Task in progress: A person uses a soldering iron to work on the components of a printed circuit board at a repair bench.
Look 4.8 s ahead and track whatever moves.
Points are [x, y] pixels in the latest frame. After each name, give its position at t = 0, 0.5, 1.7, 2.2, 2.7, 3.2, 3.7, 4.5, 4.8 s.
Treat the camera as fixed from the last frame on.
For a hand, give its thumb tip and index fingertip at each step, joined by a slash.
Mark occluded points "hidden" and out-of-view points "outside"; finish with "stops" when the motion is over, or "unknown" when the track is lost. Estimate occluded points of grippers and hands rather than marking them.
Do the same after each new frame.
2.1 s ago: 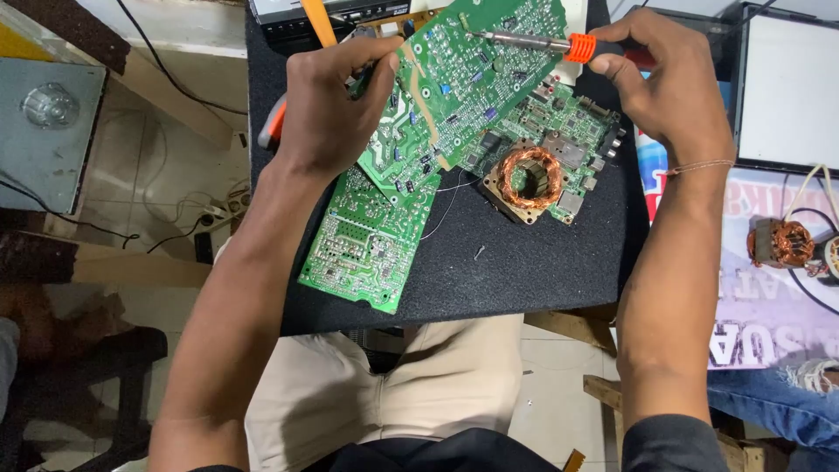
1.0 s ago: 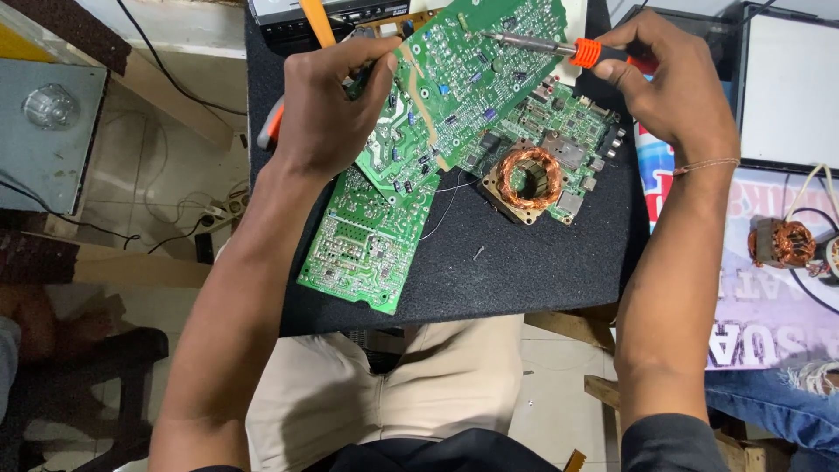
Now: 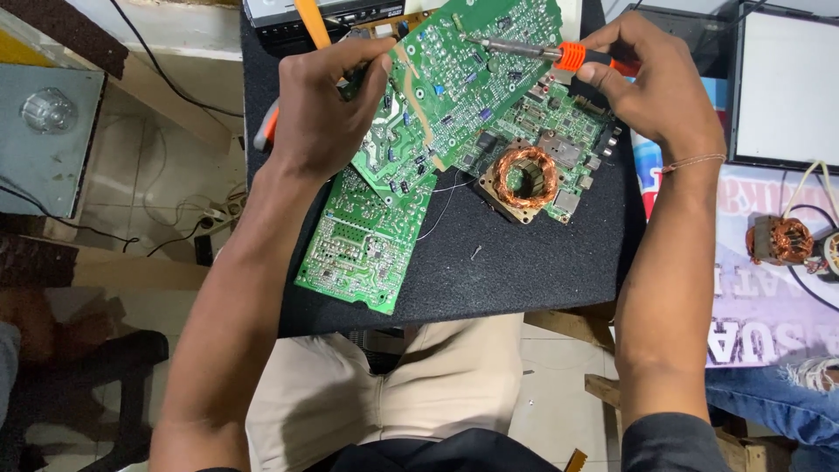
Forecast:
left hand: [386, 64]/[394, 45] [389, 66]/[392, 43] [389, 66]/[392, 41] [389, 64]/[394, 43] [390, 62]/[396, 42] [418, 20]/[417, 2] [440, 4]/outside [438, 19]/[447, 9] [439, 19]/[447, 10]
right hand: [581, 69]/[588, 52] [576, 65]/[582, 49] [575, 58]/[582, 50] [577, 56]/[583, 46] [569, 58]/[581, 46] stops

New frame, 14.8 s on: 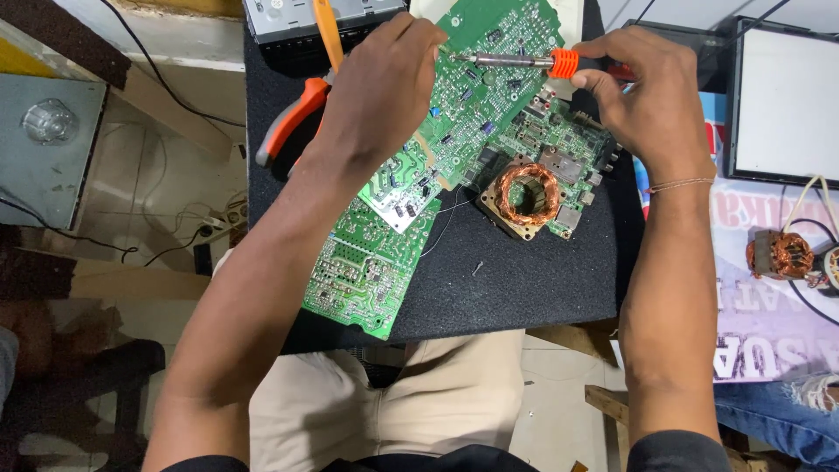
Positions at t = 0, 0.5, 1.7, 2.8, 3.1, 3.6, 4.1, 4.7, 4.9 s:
soldering iron with orange and black handle: [564, 64] [562, 66] [561, 64] [567, 67] [565, 68] [559, 69] [569, 63] [590, 46] [592, 45]
left hand: [431, 49]/[441, 37] [429, 48]/[441, 33] [430, 47]/[438, 37] [424, 44]/[436, 30] [431, 50]/[442, 33] [432, 49]/[443, 35] [421, 48]/[435, 27] [435, 53]/[406, 73] [416, 34]/[390, 71]
right hand: [564, 69]/[575, 52] [567, 66]/[573, 56] [558, 71]/[575, 56] [568, 77]/[578, 57] [568, 78]/[577, 59] [560, 82]/[571, 64] [575, 70]/[580, 55] [592, 55]/[596, 40] [598, 58]/[601, 40]

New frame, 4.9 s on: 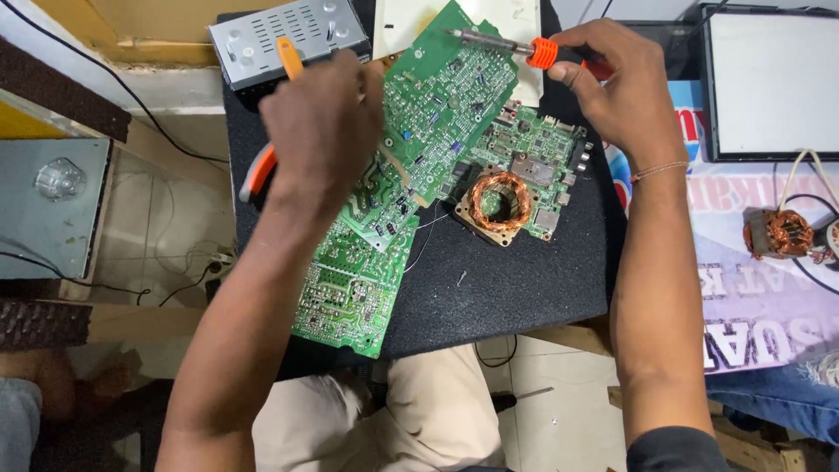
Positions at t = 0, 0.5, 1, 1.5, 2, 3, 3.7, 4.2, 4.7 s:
soldering iron with orange and black handle: [543, 54] [536, 57] [513, 79] [504, 90] [503, 95] [499, 97] [511, 92] [521, 85] [526, 86]
left hand: [375, 64]/[357, 100] [283, 28]/[291, 30] [381, 122]/[354, 113] [382, 121]/[356, 109] [384, 123]/[358, 106] [379, 124]/[358, 108] [380, 126]/[357, 110] stops
right hand: [550, 65]/[551, 48] [536, 69]/[542, 50] [517, 96]/[523, 69] [511, 108]/[511, 78] [512, 108]/[506, 84] [509, 110]/[502, 87] [524, 106]/[517, 80] [529, 101]/[525, 77] [535, 103]/[533, 76]

